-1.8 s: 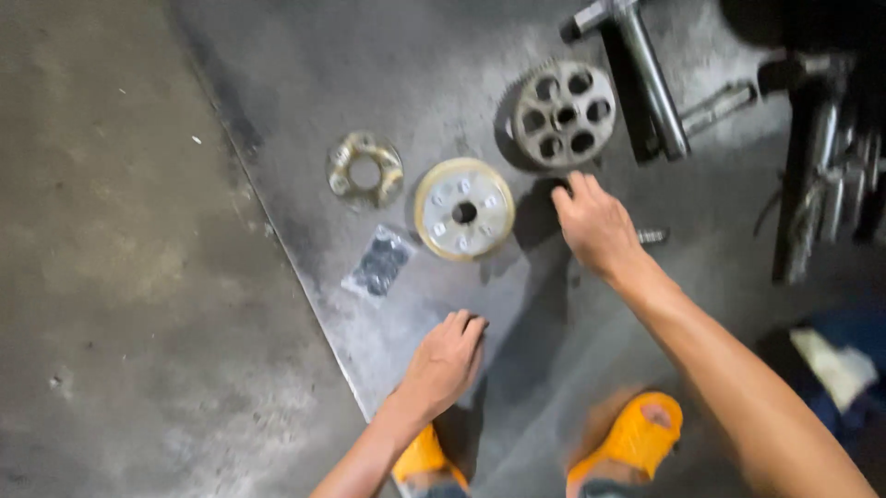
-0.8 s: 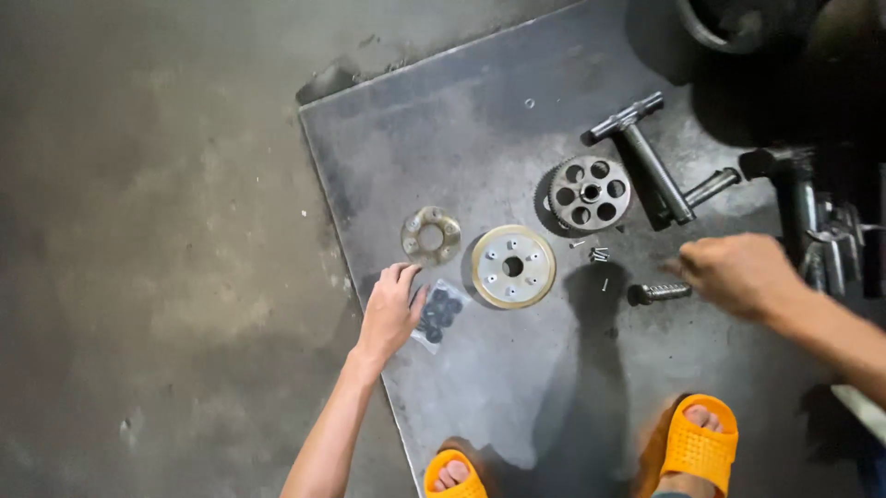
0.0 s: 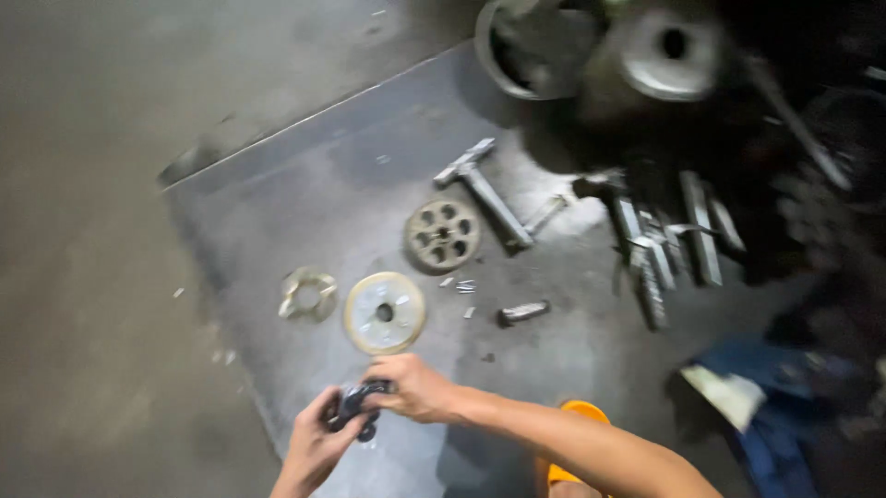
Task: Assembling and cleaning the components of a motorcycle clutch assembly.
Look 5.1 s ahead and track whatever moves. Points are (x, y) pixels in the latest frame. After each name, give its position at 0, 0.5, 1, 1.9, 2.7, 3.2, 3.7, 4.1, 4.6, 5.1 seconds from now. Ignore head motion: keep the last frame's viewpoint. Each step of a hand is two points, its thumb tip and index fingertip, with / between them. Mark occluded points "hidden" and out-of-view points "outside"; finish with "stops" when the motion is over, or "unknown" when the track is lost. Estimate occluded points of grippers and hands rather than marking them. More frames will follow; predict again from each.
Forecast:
steel gear with six holes: (443, 235) (443, 235) (443, 235) (443, 235) (443, 235) (443, 235) (418, 243) (406, 253) (384, 262) (388, 258)
small clear plastic bag: (359, 408) (335, 394) (359, 410) (387, 406) (309, 372) stops
metal pliers: (658, 239) (664, 233) (671, 227) (345, 360) (473, 386) stops
dark grey rag: (540, 44) (540, 44) (540, 44) (540, 44) (540, 44) (540, 44) (540, 44) outside (649, 19) (576, 233)
left hand: (362, 421)/(354, 405) (332, 381)/(340, 371) (325, 398)/(324, 389) (356, 396)/(356, 402) (296, 373)/(270, 354) (361, 251)/(350, 226) (374, 226)/(417, 214) (344, 241)/(391, 206) (316, 260)/(370, 209) (317, 267)/(363, 207)
right hand: (369, 406)/(366, 389) (623, 248)/(691, 210) (668, 249)/(685, 240) (367, 363)/(365, 361) (467, 307)/(448, 266) (423, 191)/(425, 189) (428, 287)/(408, 176) (554, 24)/(563, 25) outside (577, 198)/(582, 197)

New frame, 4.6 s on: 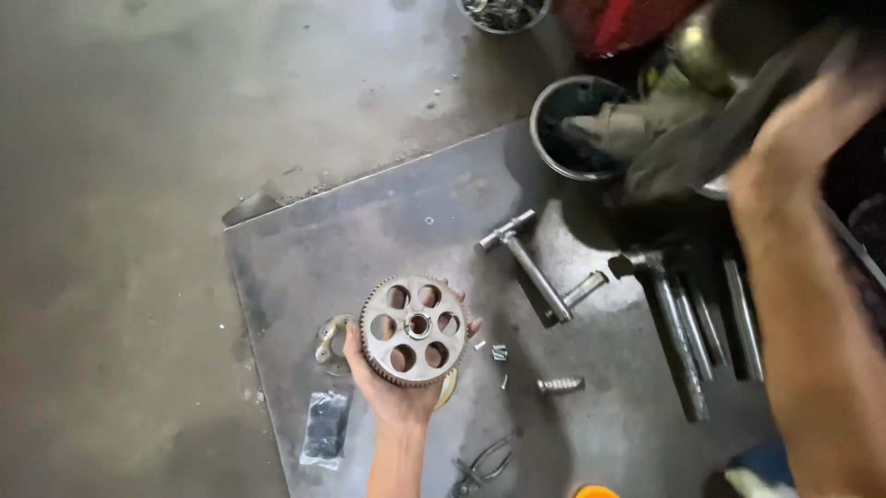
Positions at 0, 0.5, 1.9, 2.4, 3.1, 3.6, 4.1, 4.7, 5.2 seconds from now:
steel gear with six holes: (414, 329) (414, 333) (459, 371) (451, 364) (431, 354) (366, 365) (417, 360) (415, 359) (410, 366)
dark grey rag: (692, 138) (607, 324) (582, 338) (561, 380) (665, 138) (593, 142) stops
left hand: (352, 323)/(408, 280) (351, 329)/(402, 276) (390, 343)/(471, 298) (392, 338)/(447, 306) (376, 344)/(427, 298) (299, 383)/(349, 334) (447, 391)/(420, 320) (443, 394)/(429, 317) (426, 415)/(386, 360)
right hand: (848, 46)/(833, 23) (610, 294)/(615, 292) (586, 332)/(577, 308) (568, 360)/(554, 334) (746, 46)/(760, 42) (612, 127)/(634, 95) (483, 341)/(483, 322) (485, 359)/(484, 340) (450, 408)/(453, 325)

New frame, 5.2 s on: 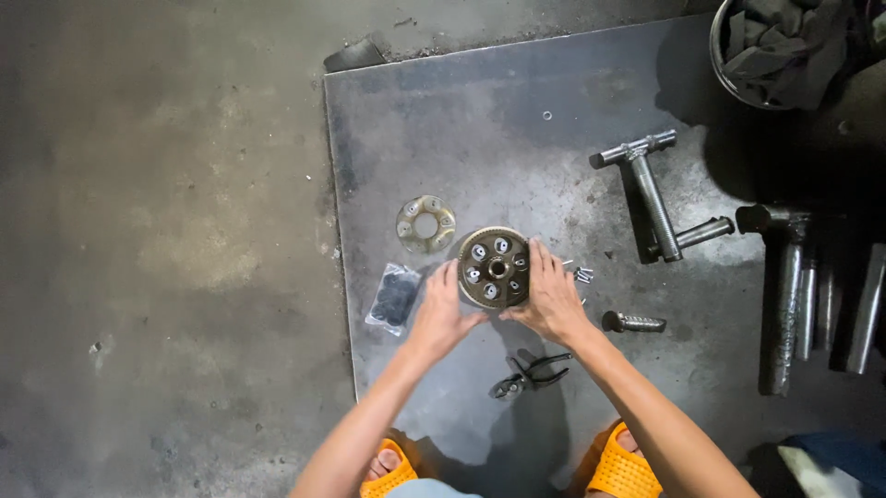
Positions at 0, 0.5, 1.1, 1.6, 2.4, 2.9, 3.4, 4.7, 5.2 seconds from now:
steel gear with six holes: (496, 267) (504, 262) (512, 251) stops
small clear plastic bag: (393, 299) (393, 299) (412, 278) (451, 331) (453, 331) (462, 332) (462, 333) (622, 223) outside
left hand: (485, 320)/(456, 257) (496, 303)/(471, 252) (434, 292)/(395, 267) (453, 308)/(458, 310) (436, 276)/(444, 289) (452, 317)/(445, 315) (455, 319)/(453, 321) (437, 279)/(437, 263) (385, 286)/(382, 271)
right hand: (506, 321)/(531, 240) (524, 308)/(545, 240) (524, 306)/(527, 278) (464, 317)/(469, 307) (466, 366)/(468, 363) (494, 312)/(508, 297) (469, 346)/(475, 328) (636, 243)/(634, 244) outside

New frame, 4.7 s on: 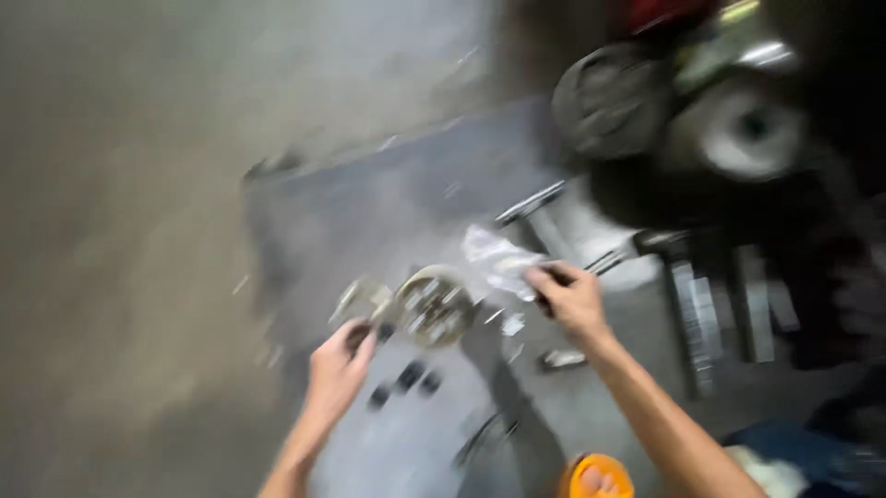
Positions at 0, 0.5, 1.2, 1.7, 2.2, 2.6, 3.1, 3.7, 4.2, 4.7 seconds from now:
steel gear with six holes: (435, 307) (435, 307) (435, 307) (435, 307) (435, 307) (444, 308) (446, 304) stops
small clear plastic bag: (501, 260) outside hidden hidden hidden hidden hidden hidden hidden hidden
black rubber damper: hidden (361, 359) (361, 359) (409, 361) (468, 334) (485, 288) (448, 285) (444, 281) (447, 288) (443, 281)
left hand: (371, 342)/(369, 326) (330, 359)/(324, 346) (358, 368)/(347, 347) (409, 365)/(415, 354) (449, 352)/(441, 340) (449, 357)/(419, 293) (461, 350)/(423, 295) (447, 295)/(444, 285) (450, 297)/(435, 287) (450, 296)/(434, 285)
right hand: (533, 272)/(533, 272) outside (450, 345)/(446, 337) (423, 364)/(419, 346) (466, 359)/(477, 343) (486, 310)/(496, 284) (459, 301)/(452, 281) (462, 294)/(463, 288) (455, 296)/(466, 277) (452, 292)/(463, 273)

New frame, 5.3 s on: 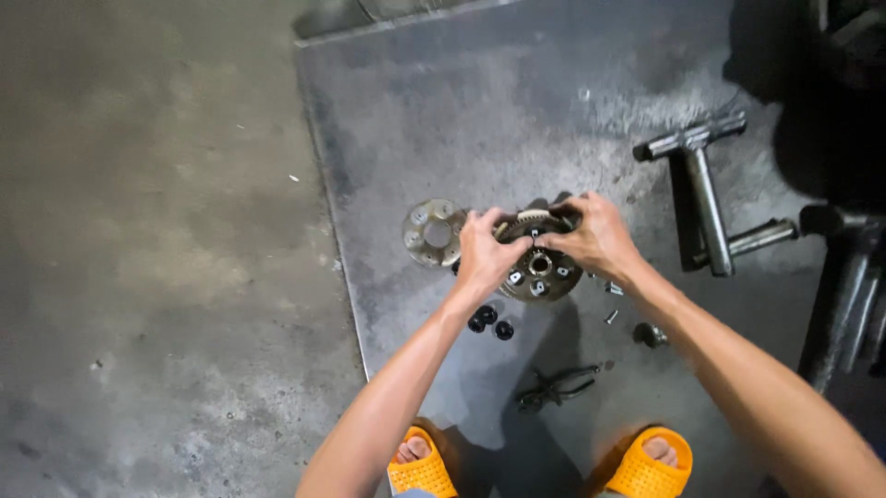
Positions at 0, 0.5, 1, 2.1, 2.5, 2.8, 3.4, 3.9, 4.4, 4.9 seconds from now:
T-shaped steel hammer: (703, 187) (703, 187) (693, 167) (577, 249) (644, 207) (632, 166) (641, 171) (641, 171) (641, 171) (633, 154)
steel punch rod: hidden hidden (864, 319) (864, 319) (864, 319) (864, 319) (864, 319) (876, 297) (816, 333) (518, 230)
left hand: (532, 240)/(516, 215) (534, 228)/(519, 211) (545, 301)/(514, 228) (537, 293)/(505, 229) (534, 299)/(504, 231) (526, 303)/(501, 230) (513, 297)/(495, 227) (494, 287)/(484, 230) (604, 301)/(599, 255) (523, 235)/(521, 203)
right hand: (541, 244)/(552, 211) (535, 226)/(550, 209) (682, 189)/(711, 170) (570, 263)/(567, 221) (629, 220)/(645, 177) (643, 192)/(641, 168) (854, 317)/(867, 318) (845, 311)/(858, 311) (782, 316)/(814, 300) (633, 191)/(650, 161)

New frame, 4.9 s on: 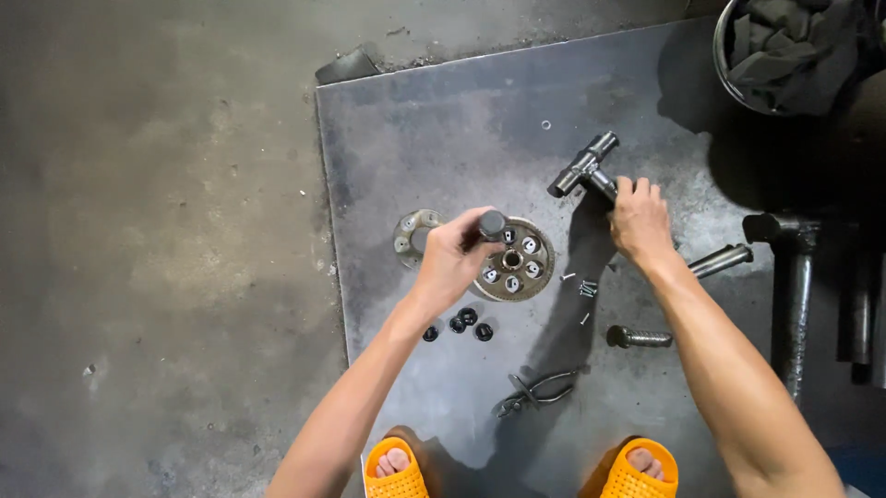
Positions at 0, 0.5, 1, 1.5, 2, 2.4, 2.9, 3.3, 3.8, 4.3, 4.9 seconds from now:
T-shaped steel hammer: (606, 187) (657, 233) (587, 261) (586, 272) (625, 195) (640, 188) (642, 204) stops
steel punch rod: (491, 227) (520, 229) (517, 240) (515, 249) (501, 249) (389, 287) (392, 285) (393, 301) (393, 301) (405, 293) (534, 305)
black rubber damper: (446, 273) (446, 273) (446, 273) (446, 273) (446, 273) (446, 273) (461, 303) (475, 329) (523, 287) (522, 287) hidden
left hand: (505, 248)/(501, 217) (518, 252)/(528, 218) (512, 260)/(535, 219) (516, 262)/(527, 225) (507, 243)/(503, 216) (400, 286)/(379, 282) (410, 291)/(387, 274) (481, 333)/(485, 325) (420, 278)/(394, 261) (396, 274)/(385, 263) (517, 298)/(520, 274)
right hand: (610, 219)/(622, 192) (629, 255)/(640, 240) (594, 289)/(579, 227) (597, 307)/(591, 265) (616, 222)/(627, 166) (625, 200)/(626, 189) (458, 285)/(450, 270) (478, 345)/(474, 319) (519, 298)/(530, 278) (524, 299)/(529, 285) (617, 235)/(637, 213)

